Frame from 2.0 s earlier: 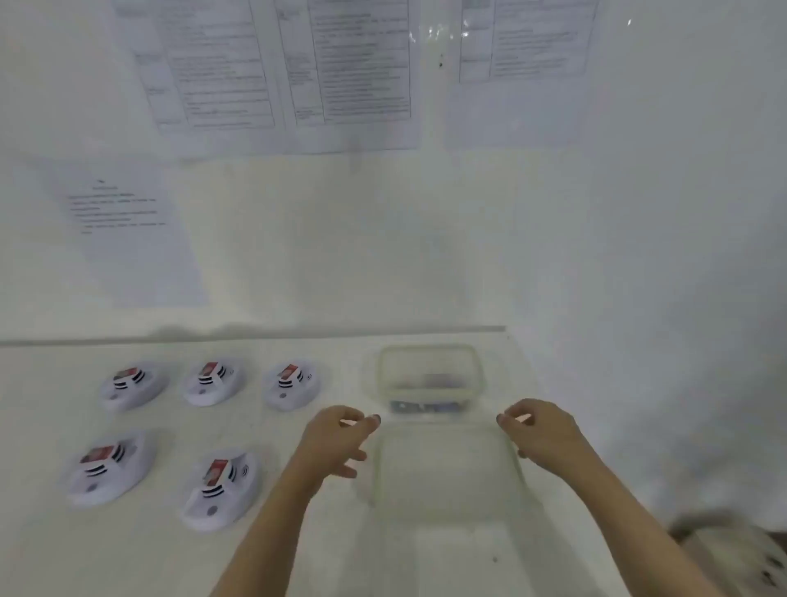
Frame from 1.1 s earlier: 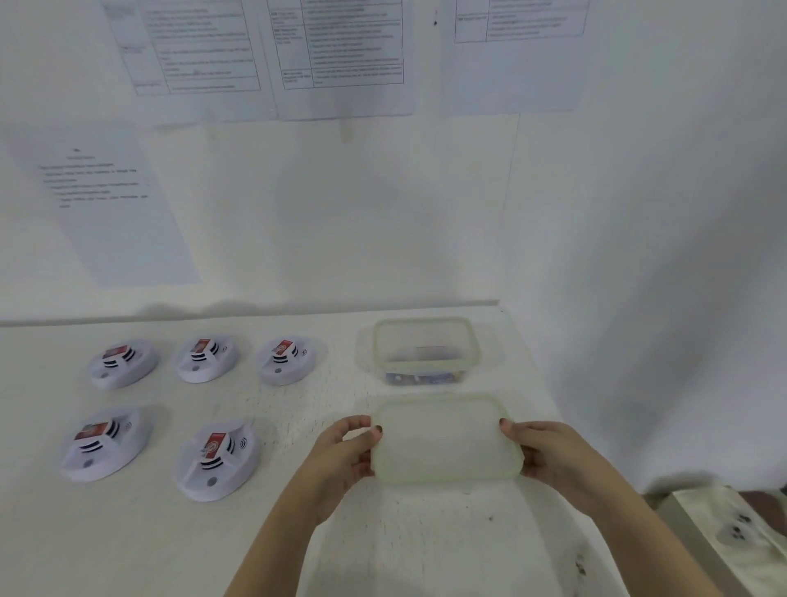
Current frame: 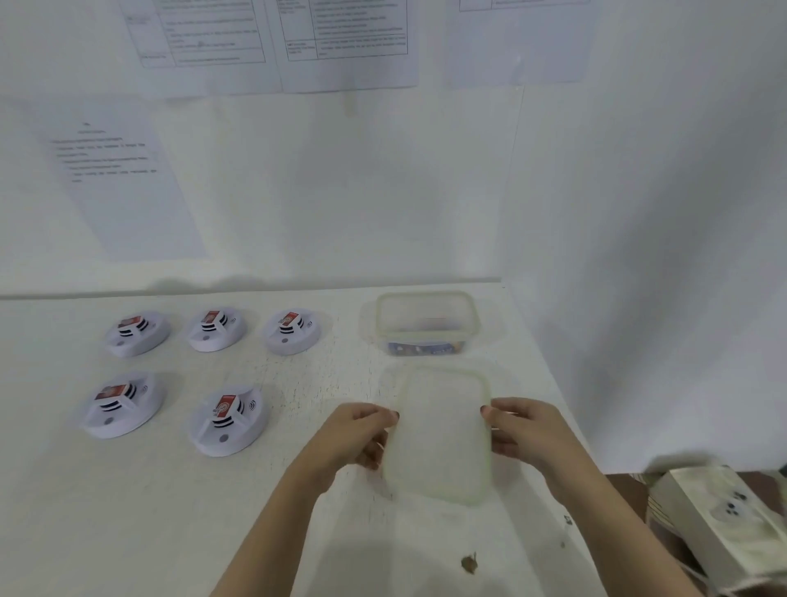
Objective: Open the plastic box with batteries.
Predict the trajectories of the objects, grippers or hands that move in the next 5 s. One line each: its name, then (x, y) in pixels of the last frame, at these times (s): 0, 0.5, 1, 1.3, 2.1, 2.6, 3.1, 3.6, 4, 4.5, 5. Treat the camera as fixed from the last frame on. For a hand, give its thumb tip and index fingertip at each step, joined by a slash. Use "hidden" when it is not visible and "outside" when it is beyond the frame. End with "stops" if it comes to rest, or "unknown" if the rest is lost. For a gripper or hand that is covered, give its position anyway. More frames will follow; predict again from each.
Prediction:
large clear lid with green seal: (439, 433) (445, 438) (430, 441) (434, 436) (421, 336) (410, 242) (414, 290) stops
large clear plastic box: (439, 443) (445, 448) (430, 453) (434, 449) (437, 421) stops
small clear lid with green seal: (425, 314) (425, 314) (425, 314) (425, 314) (425, 314) (425, 314) (425, 314) (426, 315) (428, 328) stops
left hand: (394, 415)/(404, 421) (406, 433)/(417, 441) (398, 390)/(398, 391) (401, 457)/(367, 468) (332, 346)/(350, 328) (355, 235)/(361, 238) (370, 289)/(369, 291) (380, 307)/(377, 319) (379, 336)/(382, 340) (383, 336)/(376, 323) (397, 330)/(401, 333)
right hand: (482, 408)/(479, 409) (475, 416)/(467, 427) (473, 446)/(495, 493) (494, 387)/(487, 400) (509, 334)/(491, 325) (458, 245)/(458, 241) (460, 288)/(460, 289) (461, 294)/(469, 314) (468, 328)/(469, 336) (469, 321)/(479, 342) (460, 324)/(463, 321)

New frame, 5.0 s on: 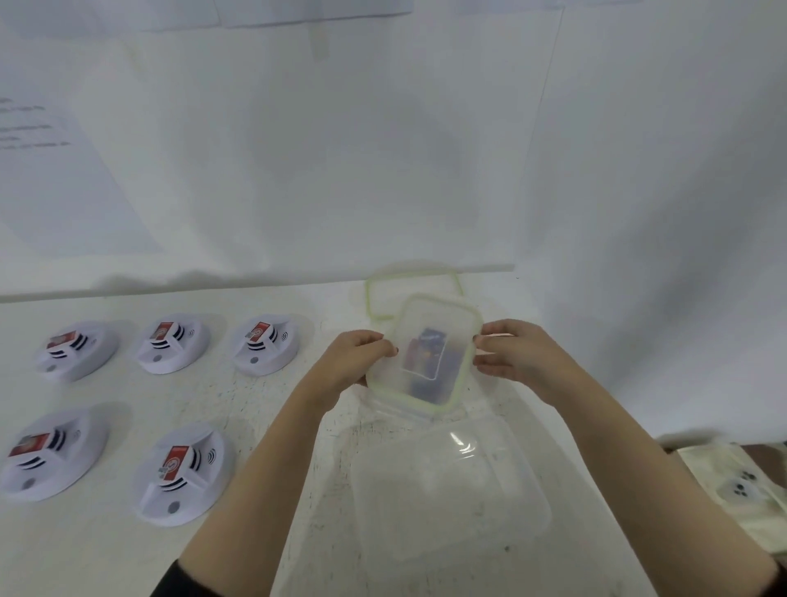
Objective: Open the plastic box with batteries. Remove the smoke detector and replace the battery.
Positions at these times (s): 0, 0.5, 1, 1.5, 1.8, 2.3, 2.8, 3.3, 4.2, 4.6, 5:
small clear lid with green seal: (425, 352) (436, 355) (448, 354) (440, 347) (443, 311) (423, 256) (411, 277) (419, 291) stops
small clear box of batteries: (425, 367) (437, 371) (447, 372) (438, 369) (433, 366) (433, 366) (433, 366) (433, 366) (426, 372) stops
left hand: (392, 349)/(397, 351) (395, 350)/(409, 359) (404, 344)/(404, 355) (394, 326)/(392, 330) (403, 279)/(407, 281) (370, 273)/(365, 261) (356, 277)/(354, 276) (390, 316)/(370, 317) (365, 364)/(353, 361) (372, 401)/(354, 412) (366, 453)/(368, 462)
right hand: (471, 341)/(474, 335) (467, 343)/(465, 351) (474, 339)/(482, 351) (470, 325)/(471, 306) (482, 278)/(477, 268) (472, 257)/(487, 238) (459, 276)/(469, 264) (458, 301)/(471, 300) (494, 362)/(512, 374) (496, 376)/(511, 392) (515, 447)/(527, 474)

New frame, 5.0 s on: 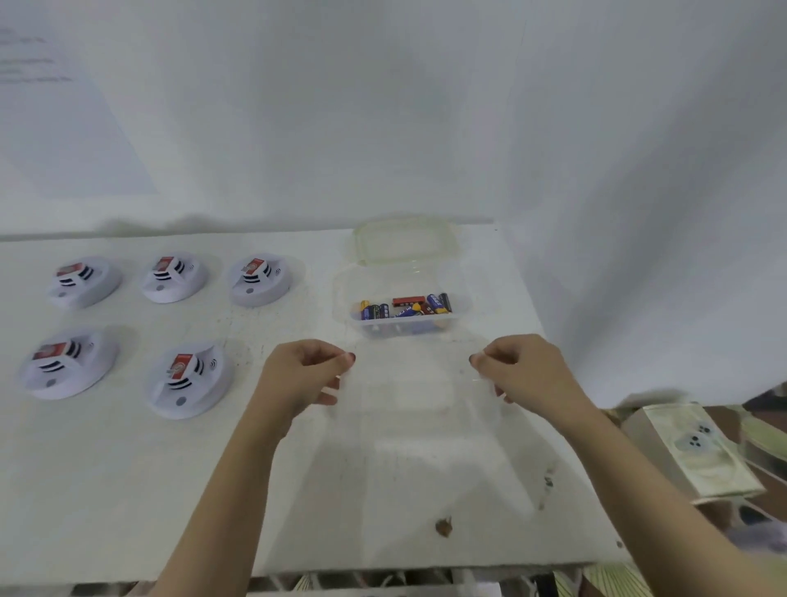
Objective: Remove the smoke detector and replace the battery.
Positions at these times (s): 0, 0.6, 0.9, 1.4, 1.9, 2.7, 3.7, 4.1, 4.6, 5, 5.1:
white round smoke detector: (188, 378) (188, 378) (188, 378) (183, 364) (184, 357) (181, 398) (148, 406) (144, 421) (154, 425) stops
white mounting plate: hidden hidden hidden hidden (143, 358) (143, 401) (102, 410) (99, 428) (105, 430) (120, 428) (139, 413)
left hand: (348, 358)/(349, 364) (247, 351)/(246, 342) (210, 415)/(163, 338) (158, 393)/(168, 350) (161, 402)/(147, 304) (150, 473)/(150, 341) (125, 469)/(137, 361) (116, 487)/(147, 373) (133, 486)/(144, 384) (137, 491)/(159, 384) (131, 485)/(157, 392)
right hand: (475, 353)/(484, 375) (396, 328)/(394, 318) (222, 399)/(219, 367) (178, 379)/(202, 337) (150, 361)/(189, 313) (186, 353)/(177, 351) (97, 441)/(121, 363) (76, 455)/(110, 387) (117, 459)/(107, 383) (118, 463)/(141, 398) (139, 442)/(160, 380)

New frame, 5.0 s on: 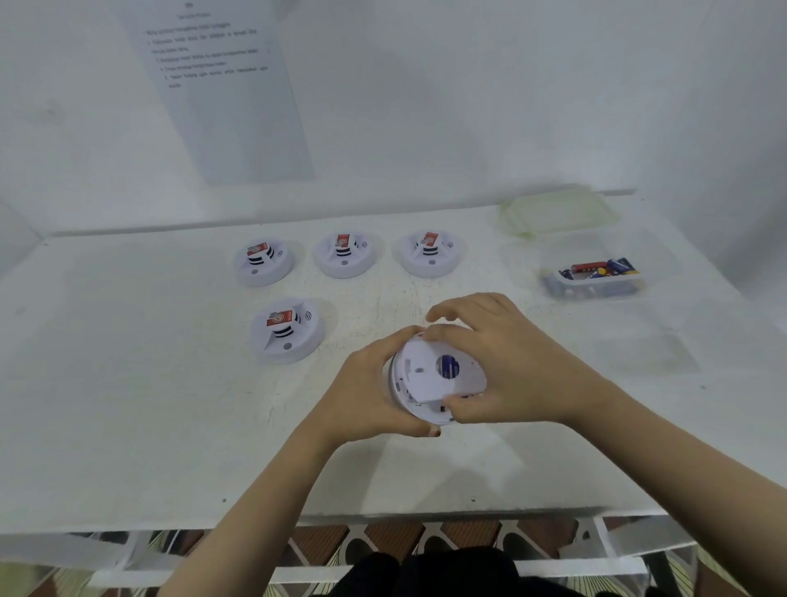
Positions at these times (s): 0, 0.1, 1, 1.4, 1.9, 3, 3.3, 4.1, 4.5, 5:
white round smoke detector: (430, 378) (423, 377) (426, 354) (482, 338) (539, 300) (607, 302) (622, 292) (632, 298) (633, 276) (635, 293)
white mounting plate: (446, 367) (453, 354) (483, 361) (536, 354) (521, 348) stops
blue and yellow battery: hidden (442, 383) (459, 349) (521, 337) (585, 288) (655, 286) (677, 277) (690, 287) (690, 260) (700, 278)
left hand: (444, 429)/(438, 335) (434, 425)/(427, 344) (440, 404)/(424, 312) (498, 391)/(482, 299) (549, 348)/(540, 264) (636, 340)/(583, 263) (648, 328)/(606, 248) (654, 337)/(622, 253) (658, 313)/(616, 238) (661, 330)/(626, 245)
right hand: (442, 400)/(427, 346) (449, 382)/(437, 331) (454, 371)/(450, 336) (510, 353)/(511, 328) (578, 302)/(551, 274) (614, 290)/(627, 274) (634, 293)/(613, 260) (669, 284)/(623, 279) (658, 333)/(622, 246) (655, 341)/(641, 276)

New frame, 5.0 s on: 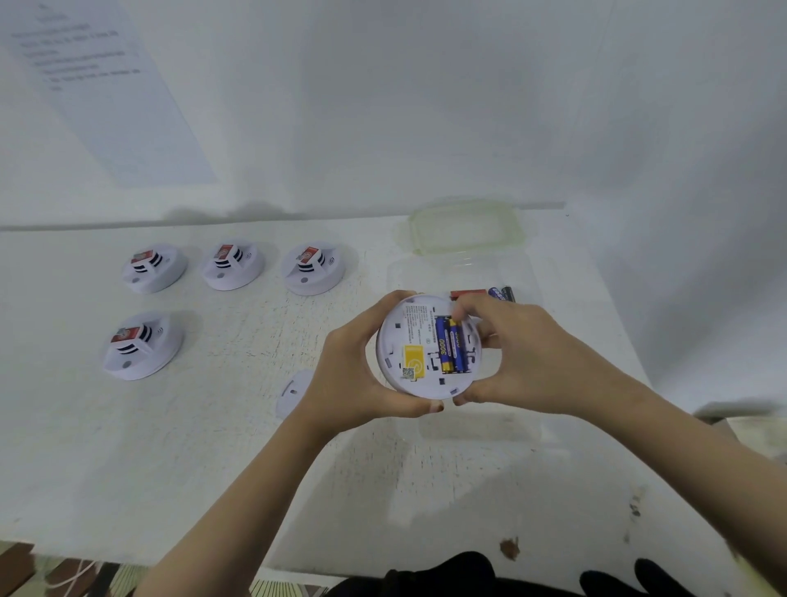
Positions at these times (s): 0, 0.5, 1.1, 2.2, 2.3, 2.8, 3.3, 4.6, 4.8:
white round smoke detector: (427, 347) (426, 344) (424, 336) (397, 336) (401, 341) (417, 353) (433, 372) (444, 374) (429, 364)
blue and yellow battery: (457, 345) (455, 342) (454, 333) (478, 403) (470, 399) stops
left hand: (440, 393)/(419, 291) (439, 392)/(412, 293) (438, 386)/(410, 294) (415, 385)/(376, 290) (418, 391)/(381, 294) (433, 398)/(397, 306) (448, 422)/(415, 314) (454, 420)/(420, 320) (442, 417)/(420, 315)
right hand: (445, 402)/(446, 325) (446, 395)/(467, 349) (444, 384)/(438, 304) (458, 378)/(471, 388) (462, 351)/(458, 353) (437, 409)/(420, 313) (448, 430)/(442, 347) (466, 346)/(460, 341) (459, 355)/(432, 305)

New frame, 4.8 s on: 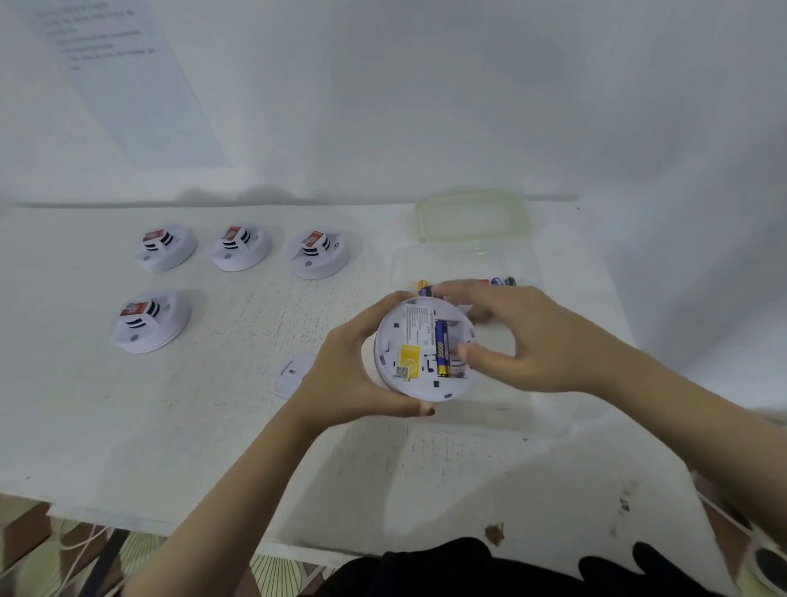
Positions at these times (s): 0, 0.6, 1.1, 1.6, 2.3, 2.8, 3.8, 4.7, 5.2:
white round smoke detector: (423, 348) (443, 298) (425, 327) (409, 330) (417, 338) (424, 325) (444, 327) (442, 337) (438, 349)
left hand: (432, 401)/(417, 301) (427, 351)/(388, 277) (449, 381)/(399, 272) (437, 373)/(389, 280) (440, 379)/(402, 288) (442, 364)/(407, 278) (465, 366)/(434, 279) (465, 380)/(426, 288) (460, 394)/(427, 294)
right hand: (452, 341)/(429, 291) (462, 315)/(476, 300) (447, 320)/(446, 295) (421, 351)/(395, 289) (420, 335)/(395, 302) (404, 336)/(411, 301) (425, 315)/(425, 306) (437, 329)/(422, 312) (434, 367)/(406, 292)

